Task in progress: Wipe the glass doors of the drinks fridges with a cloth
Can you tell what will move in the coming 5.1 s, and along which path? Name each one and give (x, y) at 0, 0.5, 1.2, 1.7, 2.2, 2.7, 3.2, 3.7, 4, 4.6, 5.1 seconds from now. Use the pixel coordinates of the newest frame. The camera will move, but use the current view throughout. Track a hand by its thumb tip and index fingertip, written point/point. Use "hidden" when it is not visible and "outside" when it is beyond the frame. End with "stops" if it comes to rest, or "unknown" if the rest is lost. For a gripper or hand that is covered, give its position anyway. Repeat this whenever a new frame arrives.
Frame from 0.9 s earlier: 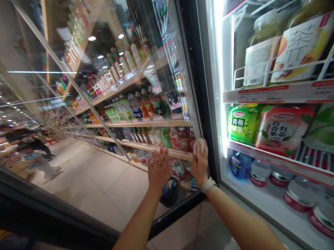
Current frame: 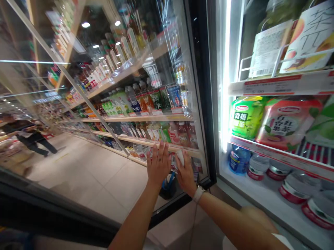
white wiping cloth: (180, 157) (195, 149) (197, 147) (192, 148) (176, 165) (200, 154) (198, 142) (176, 161) (194, 131) (177, 142) (152, 165)
left hand: (169, 156)/(167, 145) (170, 156)/(167, 145) (170, 156)/(167, 145) (169, 156)/(167, 145) (169, 156)/(167, 145) (170, 156)/(167, 145) (170, 156)/(167, 145) (170, 156)/(167, 145) (170, 157)/(167, 145) (151, 164)/(144, 151) (146, 162)/(134, 150)
right hand: (181, 168)/(176, 157) (192, 160)/(192, 147) (195, 157)/(194, 145) (194, 158)/(190, 147) (181, 174)/(169, 167) (198, 162)/(199, 151) (197, 151)/(198, 138) (183, 169)/(171, 167) (194, 143)/(190, 129) (182, 151)/(172, 144) (159, 173)/(146, 171)

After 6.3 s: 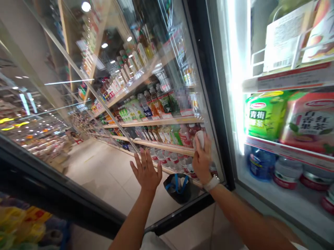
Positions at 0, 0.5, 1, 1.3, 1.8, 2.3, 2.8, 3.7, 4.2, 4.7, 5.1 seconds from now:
white wiping cloth: (199, 140) (195, 143) (177, 162) (203, 134) (180, 165) (183, 161) (171, 139) (84, 130) (137, 178) (127, 173) (112, 157)
left hand: (159, 161)/(147, 152) (174, 162)/(168, 152) (171, 164)/(168, 154) (172, 163)/(169, 154) (172, 163)/(168, 153) (171, 164)/(168, 154) (173, 165)/(170, 153) (116, 172)/(92, 165) (117, 178)/(92, 167) stops
right hand: (199, 152)/(196, 137) (197, 153)/(192, 141) (181, 170)/(170, 166) (202, 144)/(200, 131) (186, 173)/(176, 173) (185, 163)/(176, 162) (180, 140)/(167, 138) (103, 136)/(69, 134) (145, 179)/(132, 184) (134, 176)/(118, 178) (123, 158)/(102, 160)

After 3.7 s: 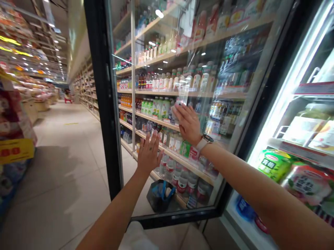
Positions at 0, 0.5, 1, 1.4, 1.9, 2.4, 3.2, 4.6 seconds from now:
white wiping cloth: (177, 111) (170, 163) (167, 154) (171, 137) (166, 173) (167, 130) (150, 133) (161, 114)
left hand: (163, 150)/(159, 136) (165, 154)/(159, 137) (166, 154)/(159, 137) (166, 154)/(159, 137) (165, 154)/(159, 136) (163, 153)/(159, 137) (150, 150)/(142, 133) (150, 151)/(142, 134)
right hand: (180, 121)/(172, 109) (175, 167)/(165, 165) (171, 160)/(161, 155) (176, 142)/(165, 136) (170, 179)/(161, 178) (174, 136)/(163, 127) (156, 140)/(144, 133) (167, 122)/(153, 112)

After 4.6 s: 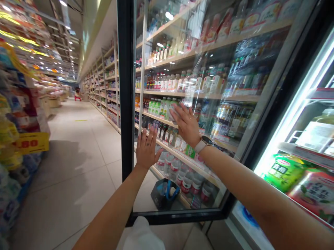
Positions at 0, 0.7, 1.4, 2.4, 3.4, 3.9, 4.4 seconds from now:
white wiping cloth: (175, 113) (197, 132) (206, 148) (213, 124) (206, 154) (209, 135) (207, 158)
glass fridge door: (192, 111) (193, 107) (193, 106) (192, 104) (192, 104) (188, 104) (182, 104)
left hand: (162, 148)/(155, 131) (162, 145)/(155, 130) (203, 143)/(203, 127) stops
right hand: (180, 121)/(168, 111) (203, 139)/(193, 133) (210, 153)/(200, 149) (217, 131)/(212, 119) (212, 161)/(202, 153) (213, 144)/(208, 130) (214, 170)/(207, 156)

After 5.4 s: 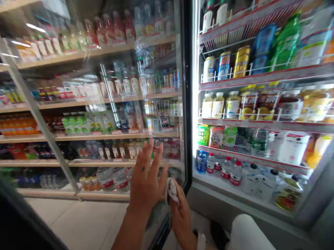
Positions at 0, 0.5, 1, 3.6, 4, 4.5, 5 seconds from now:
white wiping cloth: (172, 191) (271, 233) hidden (266, 148) (262, 144) (259, 130) (264, 124)
glass fridge door: (110, 122) (218, 110) outside (239, 98) (250, 104) stops

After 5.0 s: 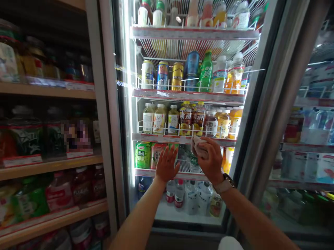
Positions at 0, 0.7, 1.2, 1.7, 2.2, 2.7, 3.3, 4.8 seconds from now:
white wiping cloth: (199, 147) (193, 141) (185, 174) (185, 181) (208, 157) (185, 180) (184, 178) (187, 176)
left hand: (178, 162)/(177, 149) (179, 162)/(177, 149) (182, 166)/(177, 149) (180, 164)/(177, 152) (180, 170)/(177, 157) stops
right hand: (201, 151)/(197, 145) (190, 150)/(188, 140) (190, 181)/(182, 175) (189, 186)/(182, 181) (205, 165)/(206, 156) (190, 187)/(183, 183) (186, 186)/(179, 181) (189, 185)/(183, 178)

